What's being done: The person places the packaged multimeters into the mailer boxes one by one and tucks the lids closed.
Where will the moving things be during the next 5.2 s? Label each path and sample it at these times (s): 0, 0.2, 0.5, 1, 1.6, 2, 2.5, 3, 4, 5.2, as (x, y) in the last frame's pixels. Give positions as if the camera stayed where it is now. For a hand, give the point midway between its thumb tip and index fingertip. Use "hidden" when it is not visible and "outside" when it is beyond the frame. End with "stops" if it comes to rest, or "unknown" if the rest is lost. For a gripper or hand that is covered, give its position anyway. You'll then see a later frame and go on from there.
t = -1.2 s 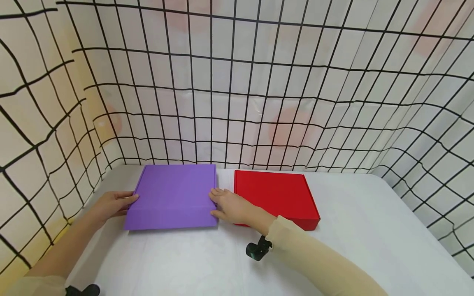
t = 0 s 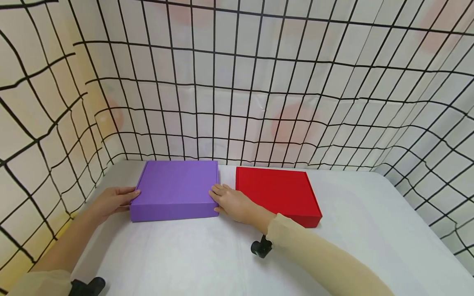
right hand: (215, 201) (215, 200) (216, 201) (215, 201) (216, 202) (211, 196) (215, 188) stops

